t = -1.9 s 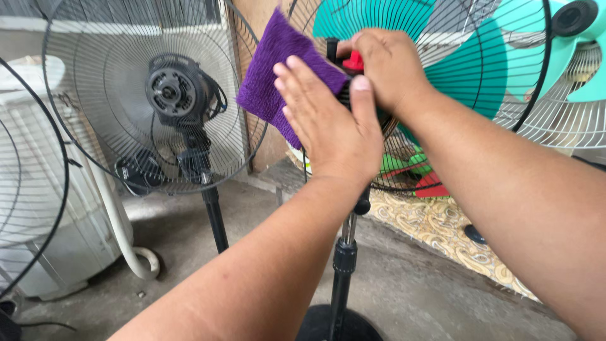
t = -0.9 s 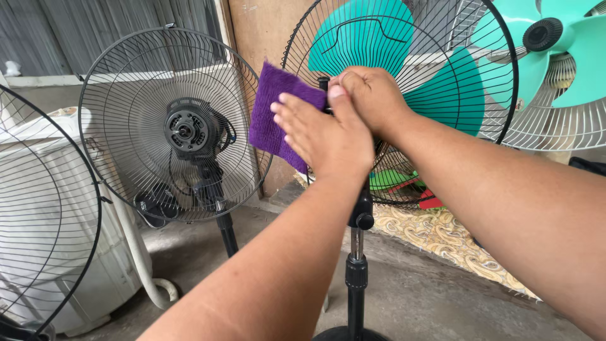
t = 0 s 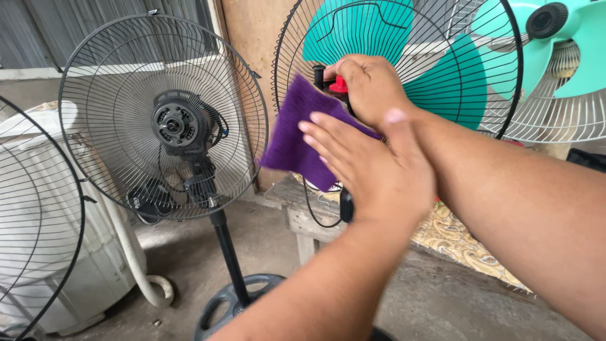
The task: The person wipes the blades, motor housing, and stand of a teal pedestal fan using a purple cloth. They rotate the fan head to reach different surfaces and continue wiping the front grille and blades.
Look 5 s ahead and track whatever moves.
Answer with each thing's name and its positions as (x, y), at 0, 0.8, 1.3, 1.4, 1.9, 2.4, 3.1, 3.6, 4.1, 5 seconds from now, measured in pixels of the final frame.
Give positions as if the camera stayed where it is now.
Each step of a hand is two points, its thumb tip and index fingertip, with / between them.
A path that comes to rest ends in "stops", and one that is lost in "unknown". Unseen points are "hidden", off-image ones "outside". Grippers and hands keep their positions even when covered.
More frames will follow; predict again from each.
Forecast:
purple cloth: (301, 128) (314, 69) (306, 76) (301, 86) (274, 108) (353, 172) (395, 233) (368, 253) (350, 256) (367, 204)
teal-bladed black pedestal fan: (352, 118) (339, 126) (344, 130) (342, 126) (337, 119) (333, 124) (344, 121) (340, 131) stops
left hand: (397, 113)/(315, 119) (353, 90)/(315, 85) (348, 105)/(311, 92) (346, 104)/(323, 102) (307, 115)/(285, 99) (332, 163)/(331, 160) (363, 207)/(370, 215) (357, 178)/(349, 185) (371, 195)/(355, 180) (374, 184)/(353, 169)
right hand: (342, 64)/(329, 76) (344, 68)/(329, 81) (348, 71)/(333, 81) (347, 69)/(332, 81) (342, 67)/(327, 78) (340, 68)/(326, 79) (413, 217)/(406, 194) (369, 224)/(362, 226) (351, 237)/(359, 232) (344, 220)/(349, 215)

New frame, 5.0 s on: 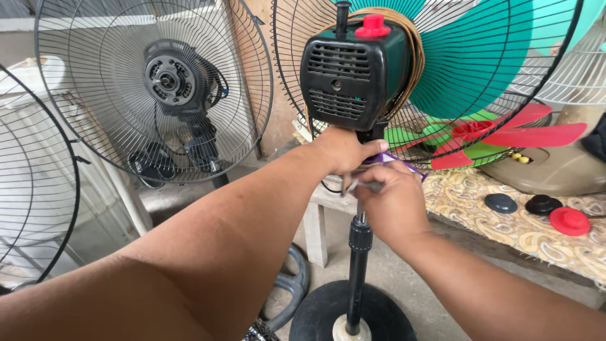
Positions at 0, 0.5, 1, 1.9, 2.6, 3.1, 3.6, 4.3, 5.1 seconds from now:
purple cloth: (383, 166) (394, 142) (392, 149) (385, 150) (379, 183) (378, 179) (372, 167) (318, 162) (331, 167)
teal-bladed black pedestal fan: (358, 78) (358, 76) (356, 72) (353, 74) (349, 76) (348, 76) (342, 74) (339, 79) (348, 78)
left hand: (391, 145)/(367, 129) (393, 139)/(365, 136) (381, 163)/(357, 161) (376, 166)/(350, 163) (370, 168)/(359, 168) (362, 181)/(340, 162) (364, 173)/(344, 165) (362, 153)/(333, 136) (403, 148)/(356, 141)
right hand: (357, 184)/(362, 178) (389, 145)/(382, 141) (397, 134)/(391, 131) (391, 125)/(376, 129) (380, 162)/(380, 160) (375, 170)/(378, 174) (374, 163)/(372, 163) (386, 130)/(352, 142) (390, 132)/(366, 141)

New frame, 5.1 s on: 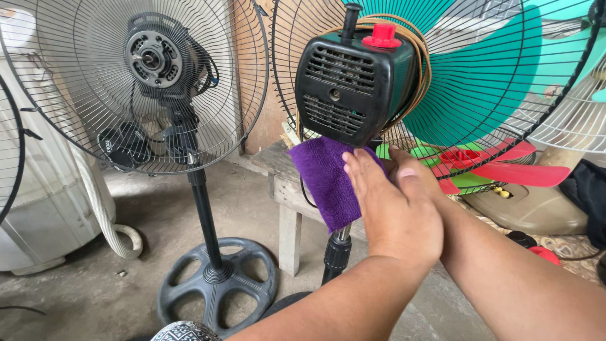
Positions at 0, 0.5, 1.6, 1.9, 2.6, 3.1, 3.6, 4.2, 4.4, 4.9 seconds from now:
purple cloth: (327, 180) (319, 185) (335, 204) (350, 235) (346, 250) (366, 254) (419, 189) (393, 191) (393, 187) (410, 176)
left hand: (408, 173)/(357, 156) (377, 195)/(341, 173) (357, 209)/(332, 203) (354, 231)/(339, 230) (342, 242)/(334, 242) (321, 235)/(334, 231) (305, 195)/(309, 198) (337, 179)/(346, 172) (346, 190)/(353, 190) (284, 148)/(280, 162)
right hand: (391, 151)/(364, 156) (392, 147)/(362, 153) (385, 154)/(361, 156) (384, 154)/(365, 161) (380, 158)/(366, 164) (368, 236)/(368, 232) (422, 178)/(445, 164) (387, 160)/(379, 164) (386, 159)/(371, 164) (427, 156)/(418, 154)

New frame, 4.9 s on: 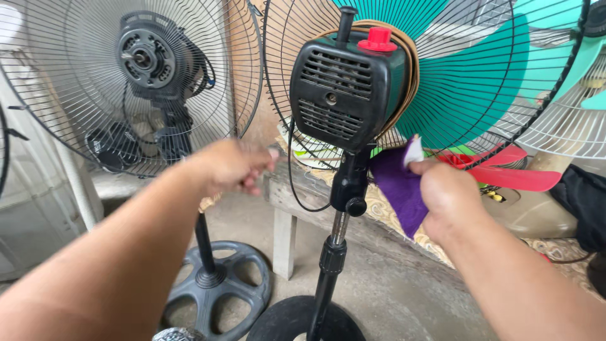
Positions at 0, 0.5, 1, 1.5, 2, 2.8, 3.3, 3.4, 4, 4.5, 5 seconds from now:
purple cloth: (400, 183) (426, 173) (439, 168) (458, 90) (412, 35) (434, 56) (406, 57) (429, 87) (439, 173) (448, 184) (443, 198)
teal-bladed black pedestal fan: (350, 90) (350, 90) (350, 90) (350, 90) (350, 90) (350, 90) (371, 98) stops
tan power cord with plug: (412, 71) (442, 70) (436, 62) (434, 39) (392, 22) (397, 24) (328, 217) (328, 217) (413, 81) (417, 76) (408, 82)
left hand: (277, 156)/(272, 169) outside/(308, 17) (337, 43)/(343, 45) (364, 39)/(380, 14) (371, 47)/(385, 14) (349, 18)/(350, 27) (310, 44)/(331, 48) (289, 77)/(313, 77) (317, 208)/(318, 202) (304, 205)/(304, 195) (318, 222)/(316, 222)
right hand: (417, 163)/(407, 161) (452, 146)/(438, 139) (469, 146)/(463, 133) (473, 59)/(457, 57) (398, 31)/(417, 27) (424, 45)/(435, 40) (429, 56)/(432, 47) (443, 89)/(435, 82) (462, 138)/(458, 131) (472, 153)/(471, 143) (450, 159)/(441, 164)

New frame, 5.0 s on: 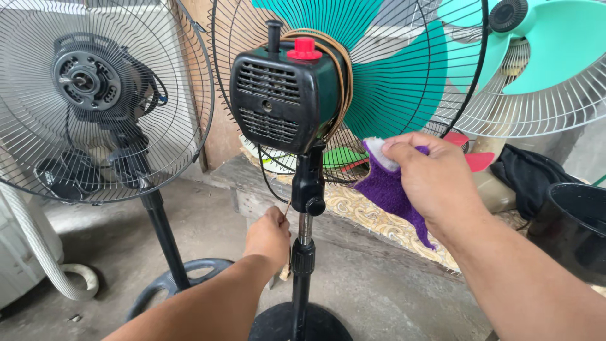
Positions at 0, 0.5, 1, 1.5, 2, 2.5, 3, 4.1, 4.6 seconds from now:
purple cloth: (388, 185) (368, 186) (310, 234) (310, 260) (309, 236) (317, 232) (316, 233) (312, 229) (307, 240)
teal-bladed black pedestal fan: (288, 99) (288, 99) (294, 93) (304, 97) (306, 101) (302, 108) stops
tan power cord with plug: (345, 81) (358, 80) (351, 79) (356, 88) (353, 103) (347, 111) (353, 102) (353, 108) (351, 109)
left hand: (284, 223)/(282, 224) (298, 199)/(275, 184) (344, 182)/(304, 180) (340, 190)/(317, 201) (338, 184)/(319, 195) (336, 184)/(316, 193) (338, 184)/(308, 186) (339, 186)/(318, 192) (338, 185)/(314, 189)
right hand: (389, 148)/(382, 154) (391, 166)/(381, 148) (335, 205)/(312, 218) (306, 259)/(316, 247) (297, 228)/(305, 228) (314, 253)/(317, 226) (313, 239)/(305, 231) (300, 246)/(310, 226) (320, 214)/(320, 210)

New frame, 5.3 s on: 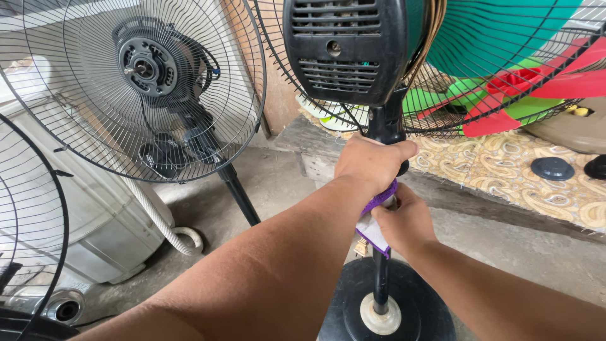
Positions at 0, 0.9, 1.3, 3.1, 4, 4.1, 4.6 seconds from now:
purple cloth: (377, 220) outside outside outside (546, 91) outside outside
teal-bladed black pedestal fan: (356, 43) (360, 22) (347, 41) (366, 26) (370, 11) (378, 13) (335, 34)
tan power cord with plug: (432, 28) outside stops
left hand: (413, 148)/(373, 151) (263, 79)/(271, 91) outside (392, 98)/(327, 80) (409, 107)/(331, 104) (434, 120)/(364, 116) (360, 153)/(323, 141)
right hand: (376, 209)/(379, 198) outside outside outside (580, 101)/(571, 63) outside outside

